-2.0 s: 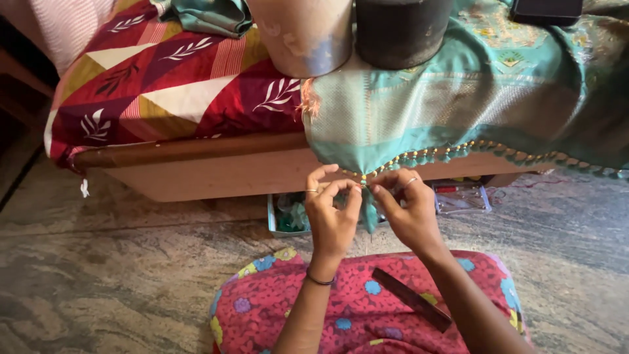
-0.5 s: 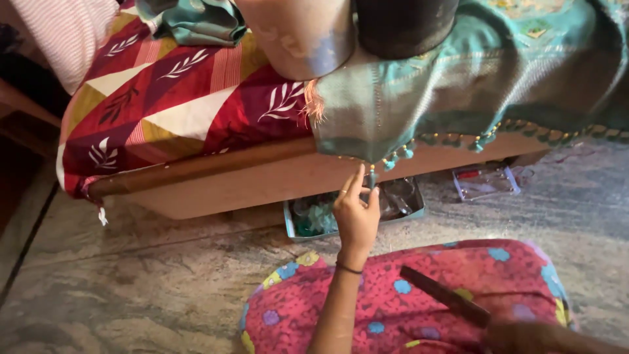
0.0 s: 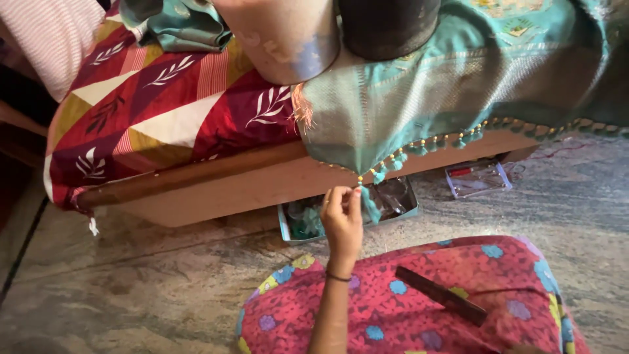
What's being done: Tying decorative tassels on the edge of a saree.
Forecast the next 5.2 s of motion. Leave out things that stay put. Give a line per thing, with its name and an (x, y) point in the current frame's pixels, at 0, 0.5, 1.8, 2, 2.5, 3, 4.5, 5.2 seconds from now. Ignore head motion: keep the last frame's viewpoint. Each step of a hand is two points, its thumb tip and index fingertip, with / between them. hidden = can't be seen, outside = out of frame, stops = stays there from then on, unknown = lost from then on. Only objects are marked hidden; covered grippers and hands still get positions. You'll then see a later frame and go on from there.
large black-handled scissors: hidden (502, 333) (423, 260) (412, 249) (437, 247) (455, 214) (418, 220) outside
turquoise thread bundle with needle: (369, 205) (340, 213) (345, 212) (348, 205) (351, 192) (344, 231) (348, 236) (336, 235)
turquoise saree with beaded tassels: (452, 77) (433, 82) (433, 81) (440, 80) (447, 84) (435, 81) (436, 86) (436, 86)
left hand: (356, 188)/(352, 194) (336, 196)/(343, 197) (336, 193)/(339, 196) (336, 188)/(339, 190) (352, 174)/(356, 172) (351, 200)/(362, 202) (352, 204)/(360, 205) (336, 212)/(347, 210)

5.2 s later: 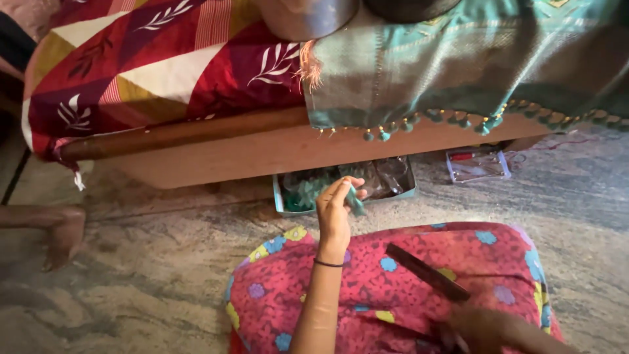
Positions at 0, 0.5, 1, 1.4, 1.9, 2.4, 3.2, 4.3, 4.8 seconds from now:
large black-handled scissors: (447, 339) hidden hidden hidden hidden hidden hidden hidden (464, 215)
turquoise thread bundle with needle: (354, 201) (339, 238) (338, 267) stops
turquoise saree with beaded tassels: (462, 57) (462, 57) (462, 57) (449, 90) (470, 67) (471, 57) (470, 52) (464, 70) (453, 75)
left hand: (345, 182)/(356, 181) (330, 207)/(336, 207) (342, 186)/(336, 191) (343, 161)/(360, 158) (372, 157)/(382, 156) (379, 173)/(387, 175) (373, 174)/(386, 160) (366, 157)/(366, 153) (361, 171)/(361, 156)
right hand: (448, 327)/(455, 328) (341, 285)/(336, 287) (349, 328)/(341, 326) (374, 298)/(366, 304) (381, 297)/(380, 302) (394, 166)/(384, 163) (386, 177)/(371, 178) outside/(454, 344) (474, 247)/(476, 229)

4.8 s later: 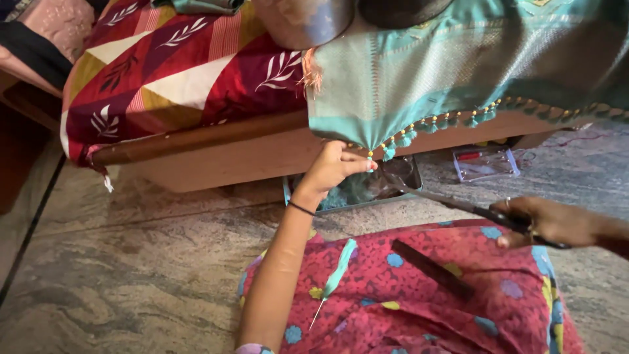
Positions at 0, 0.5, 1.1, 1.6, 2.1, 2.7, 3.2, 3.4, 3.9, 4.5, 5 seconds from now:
large black-handled scissors: (482, 210) (477, 190) (471, 185) (470, 188) (468, 183) (474, 181) (467, 176) (462, 172) (468, 172) (481, 178) (475, 174)
turquoise saree with beaded tassels: (457, 57) (460, 56) (462, 59) (460, 56) (463, 56) (466, 56) (465, 57) (465, 58) (470, 55) (467, 58) (468, 60)
left hand: (368, 164)/(369, 150) (367, 164)/(368, 150) (365, 160)/(370, 150) (364, 158)/(372, 151) (363, 158)/(368, 154) (366, 158)/(369, 153) (369, 157)/(372, 144) (370, 157)/(372, 144) (376, 157)/(376, 141) stops
right hand: (493, 244)/(496, 226) (493, 219)/(501, 203) (488, 215)/(490, 191) (492, 220)/(509, 205) (485, 213)/(477, 185) (494, 212)/(504, 201) (491, 206)/(486, 182) (495, 201)/(491, 177) (491, 205)/(489, 182) (504, 206)/(517, 192) (496, 206)/(513, 194)

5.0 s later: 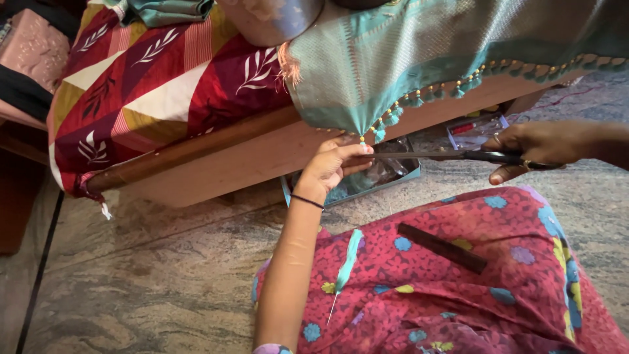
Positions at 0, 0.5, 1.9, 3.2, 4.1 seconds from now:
large black-handled scissors: (464, 154) (466, 156) (475, 163) (483, 310) hidden
turquoise saree with beaded tassels: (442, 41) (443, 41) (442, 42) (439, 31) (427, 30)
left hand: (363, 149)/(364, 143) (363, 149)/(363, 141) (363, 148)/(363, 145) (364, 137)/(372, 139) (363, 172)/(359, 168)
right hand: (488, 185)/(504, 170) (490, 181)/(493, 163) (498, 193)/(504, 174) (508, 313)/(496, 300) (370, 156)/(362, 165)

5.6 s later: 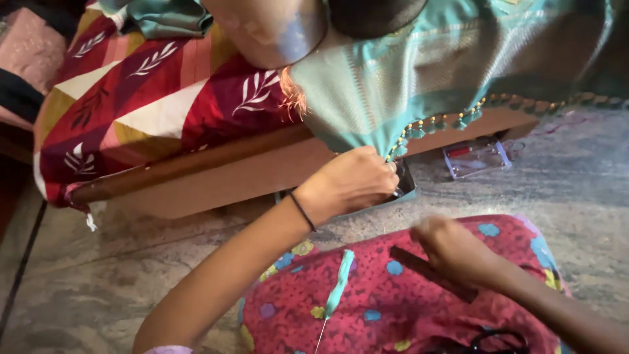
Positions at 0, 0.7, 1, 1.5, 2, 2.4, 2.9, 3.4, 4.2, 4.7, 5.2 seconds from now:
large black-handled scissors: (477, 344) outside (486, 323) (435, 200) (429, 192) (428, 191) (433, 192) (430, 191) (431, 193) (433, 193) (439, 195)
turquoise saree with beaded tassels: (442, 57) (432, 66) (433, 63) (435, 63) stops
left hand: (381, 186)/(373, 187) (376, 162)/(384, 159) (360, 158)/(369, 156) (354, 156)/(363, 158) (347, 158)/(358, 154) (347, 159)/(357, 157) (343, 155)/(353, 155) (343, 156)/(353, 157) (342, 157)/(352, 158) (345, 159)/(354, 161) (348, 156)/(358, 156)
right hand: (413, 242)/(403, 235) outside (508, 335)/(491, 326) (435, 258)/(468, 231) (428, 246)/(460, 219) (426, 240)/(456, 219) (432, 245)/(460, 218) (430, 239)/(455, 218) (431, 238)/(457, 220) (437, 236)/(456, 221) (436, 248)/(463, 218)

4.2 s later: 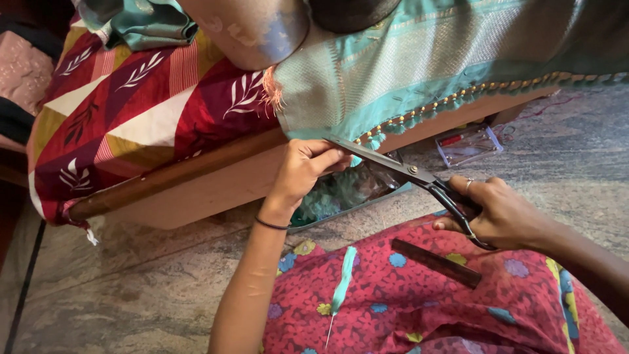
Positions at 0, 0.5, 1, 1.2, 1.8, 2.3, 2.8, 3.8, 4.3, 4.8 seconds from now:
large black-handled scissors: (428, 179) (430, 180) (437, 180) (437, 180) (424, 179) (430, 182) (432, 182) (438, 176) (440, 179) (440, 181)
right hand: (432, 225)/(457, 205) (438, 222)/(457, 206) (439, 234)/(463, 203) (440, 236)/(466, 206) (427, 226)/(449, 200) (437, 225)/(460, 209) (439, 231)/(466, 210) (446, 222)/(468, 198) (455, 217)/(463, 198) (450, 231)/(464, 199)

